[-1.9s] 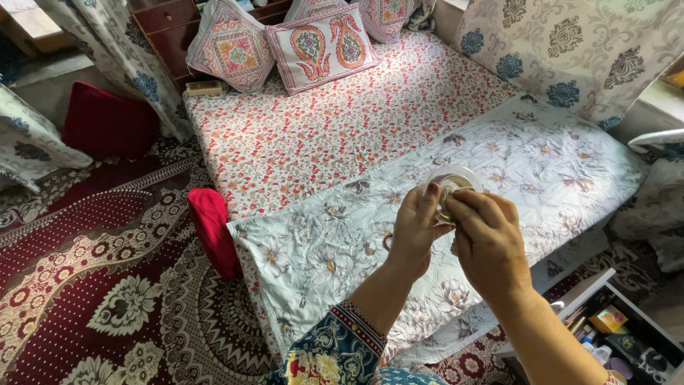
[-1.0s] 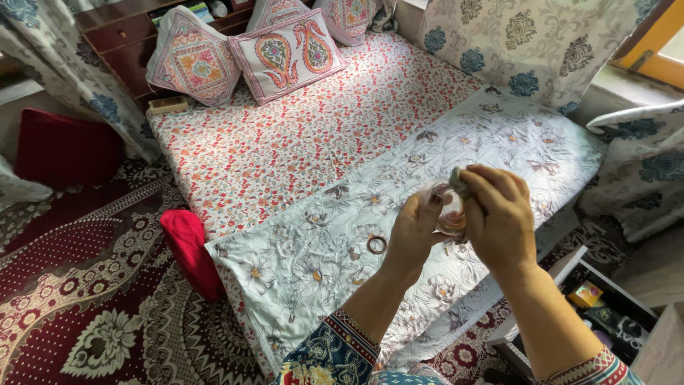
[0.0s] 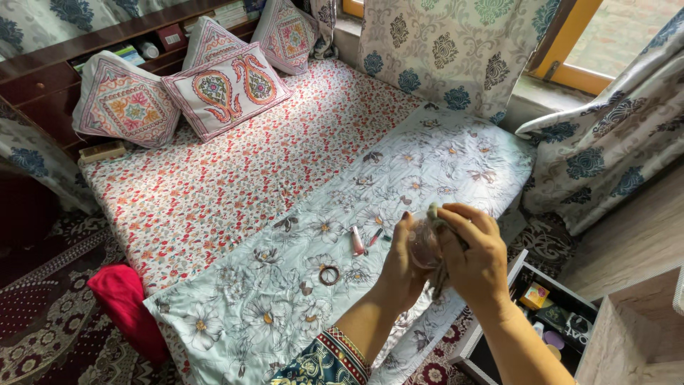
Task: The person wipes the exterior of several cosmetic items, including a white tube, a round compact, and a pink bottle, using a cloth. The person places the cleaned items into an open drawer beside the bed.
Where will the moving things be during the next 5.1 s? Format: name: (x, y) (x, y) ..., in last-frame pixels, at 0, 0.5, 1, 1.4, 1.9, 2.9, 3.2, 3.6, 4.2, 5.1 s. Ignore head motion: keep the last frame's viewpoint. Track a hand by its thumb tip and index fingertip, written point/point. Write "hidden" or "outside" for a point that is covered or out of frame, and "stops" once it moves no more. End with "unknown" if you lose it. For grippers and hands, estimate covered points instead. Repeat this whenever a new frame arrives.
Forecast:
clear round plastic container: (425, 243) (438, 233) (446, 238) (446, 246) (459, 239) (439, 237) (437, 234) (459, 232) (449, 235) (440, 232)
olive-grey cloth: (438, 237) (459, 235) (499, 220) (459, 231) (478, 224) (462, 216) (453, 216) (490, 223) (468, 217) (445, 234)
left hand: (400, 214)/(442, 221) (408, 212)/(451, 218) (431, 217)/(440, 216) (434, 215)/(457, 227) (457, 217)/(464, 213) (428, 214)/(448, 215) (426, 214)/(448, 214) (443, 213)/(447, 216) (466, 235)/(453, 216) (418, 227)/(434, 229)
right hand: (443, 230)/(439, 212) (464, 227)/(460, 210) (532, 193)/(522, 180) (455, 245)/(463, 227) (474, 233)/(481, 217) (456, 228)/(461, 211) (447, 239)/(448, 222) (500, 216)/(492, 204) (472, 230)/(470, 216) (438, 255)/(436, 237)

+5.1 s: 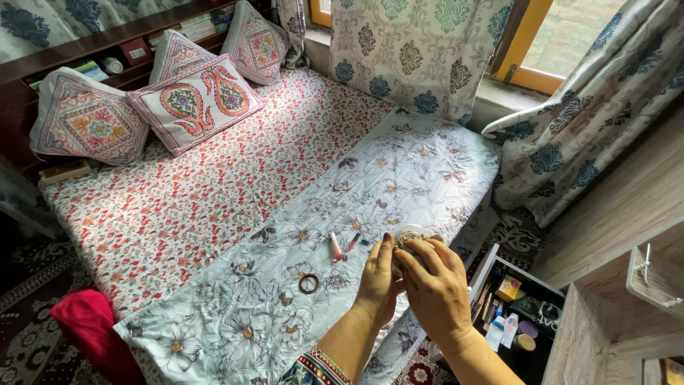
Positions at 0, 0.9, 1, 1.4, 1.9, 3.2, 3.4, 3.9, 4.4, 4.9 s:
clear round plastic container: (407, 240) (391, 241) (381, 232) (367, 232) (367, 231) (398, 244) (386, 242) (404, 232) (432, 231) (444, 237)
olive-grey cloth: (410, 242) (396, 215) (402, 213) (382, 215) (374, 233) (414, 221) (388, 231) (409, 230) (443, 226) (467, 226)
left hand: (386, 236)/(402, 236) (366, 231)/(387, 225) (355, 226)/(377, 221) (339, 226)/(363, 221) (339, 225)/(363, 223) (380, 237)/(398, 238) (373, 235)/(394, 232) (390, 224)/(406, 221) (421, 222)/(443, 223) (436, 222)/(457, 222)
right hand: (405, 263)/(402, 245) (394, 232)/(392, 214) (396, 233)/(394, 216) (378, 234)/(376, 217) (371, 255)/(369, 237) (419, 221)/(418, 211) (386, 255)/(385, 235) (409, 245)/(408, 234) (435, 246)/(438, 233) (464, 248)/(464, 234)

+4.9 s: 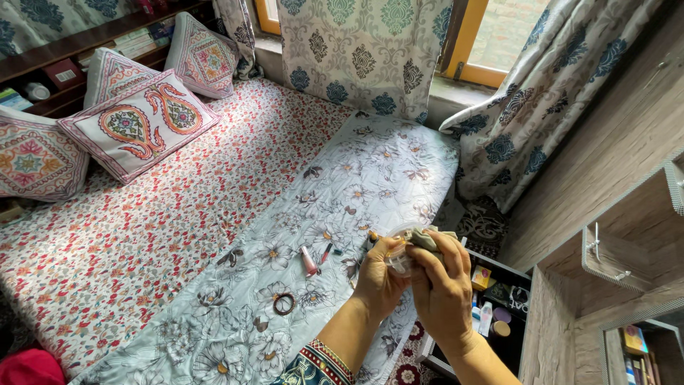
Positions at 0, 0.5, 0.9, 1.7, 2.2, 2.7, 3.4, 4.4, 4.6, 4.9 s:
clear round plastic container: (404, 250) (417, 253) (423, 250) (418, 255) (415, 254) (417, 251) (409, 250) (408, 257) (415, 252) (421, 244)
olive-grey cloth: (423, 241) (432, 233) (440, 227) (428, 240) (424, 238) (433, 235) (427, 240) (415, 245) (436, 241) (425, 284)
left hand: (394, 236)/(416, 233) (434, 260)/(402, 205) (434, 259)/(388, 205) (432, 255)/(395, 207) (429, 254)/(393, 203) (439, 264)/(396, 208) (379, 230)/(420, 233) (383, 226)/(422, 233) (390, 229)/(427, 233) (408, 236)/(406, 223)
right hand: (423, 263)/(421, 249) (423, 250)/(422, 237) (449, 228)/(446, 217) (434, 249)/(435, 237) (432, 248)/(427, 235) (445, 242)/(441, 225) (429, 246)/(430, 229) (425, 257)/(423, 237) (434, 242)/(433, 226) (426, 256)/(428, 234)

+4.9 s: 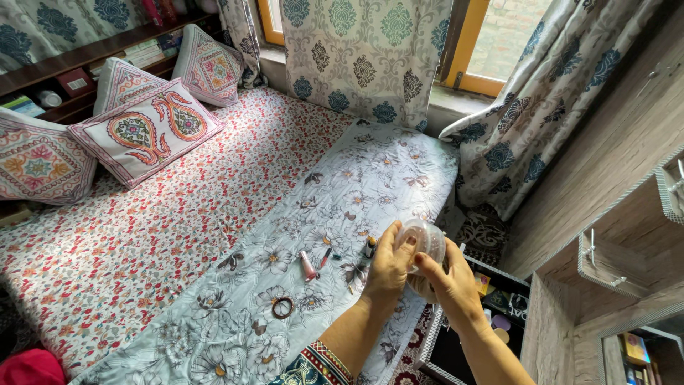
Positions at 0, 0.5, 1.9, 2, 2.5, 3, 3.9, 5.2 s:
clear round plastic container: (420, 245) (397, 246) (361, 245) (355, 242) (352, 235) (359, 249) (362, 254) (461, 263)
olive-grey cloth: (423, 284) (423, 289) (362, 237) (350, 253) (344, 239) (344, 238) (348, 243) (468, 241)
left hand: (406, 237)/(405, 224) (362, 232)/(405, 234) (333, 231)/(368, 231) (329, 229)/(364, 228) (332, 218)/(364, 219) (343, 220)/(372, 223) (348, 221)/(380, 223) (478, 286)/(480, 247)
right hand: (424, 256)/(427, 235) (431, 244)/(408, 255) (366, 237)/(365, 225) (355, 255)/(354, 240) (348, 245)/(348, 230) (354, 236)/(351, 222) (359, 242)/(357, 227) (451, 276)/(453, 260)

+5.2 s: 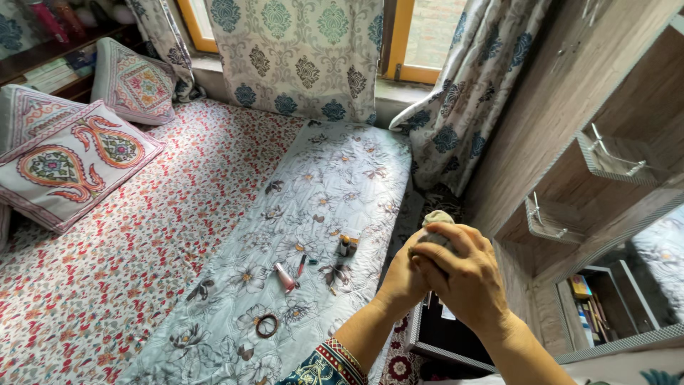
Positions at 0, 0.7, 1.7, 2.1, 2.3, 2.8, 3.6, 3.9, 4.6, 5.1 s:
clear round plastic container: (432, 245) (460, 260) (458, 255) (448, 254) (452, 253) (450, 254) (440, 259) (449, 255) (432, 248) (443, 261)
olive-grey cloth: (436, 222) (471, 238) (481, 228) (462, 231) (478, 257) (474, 255) (453, 240) (476, 249) (479, 268) (464, 252)
left hand: (451, 263)/(446, 226) (471, 290)/(475, 236) (484, 278)/(472, 241) (477, 269)/(466, 244) (473, 270)/(464, 244) (475, 270)/(463, 244) (473, 265)/(461, 238) (472, 275)/(459, 244) (416, 236)/(432, 237) (425, 247)/(437, 249)
right hand: (425, 259)/(425, 243) (476, 232)/(470, 227) (487, 227)/(484, 220) (466, 235)/(464, 228) (478, 228)/(472, 224) (473, 228)/(467, 225) (452, 248)/(454, 237) (473, 233)/(469, 228) (484, 249)/(478, 243) (455, 265)/(455, 253)

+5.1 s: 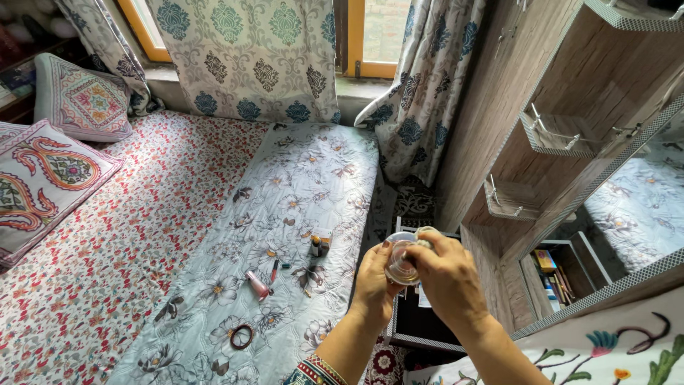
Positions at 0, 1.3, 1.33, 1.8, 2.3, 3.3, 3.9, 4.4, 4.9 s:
clear round plastic container: (402, 258) (409, 255) (410, 254) (408, 257) (391, 253) (375, 255) (341, 249) (328, 241) (330, 238)
olive-grey cloth: (417, 247) (430, 242) (433, 239) (437, 272) (402, 268) (383, 229) (356, 251) (330, 250) (329, 246)
left hand: (383, 245)/(396, 246) (391, 238)/(401, 239) (391, 238)/(402, 238) (387, 238)/(398, 232) (365, 234)/(399, 236) (358, 235)/(379, 231) (329, 232)/(349, 224) (313, 228)/(347, 228) (311, 226)/(338, 239)
right hand: (409, 261)/(408, 249) (423, 260)/(419, 248) (426, 257)/(422, 244) (440, 251)/(436, 235) (400, 269)/(401, 245) (379, 223)/(383, 204) (345, 241)/(347, 219) (320, 261)/(328, 226) (328, 254)/(337, 224)

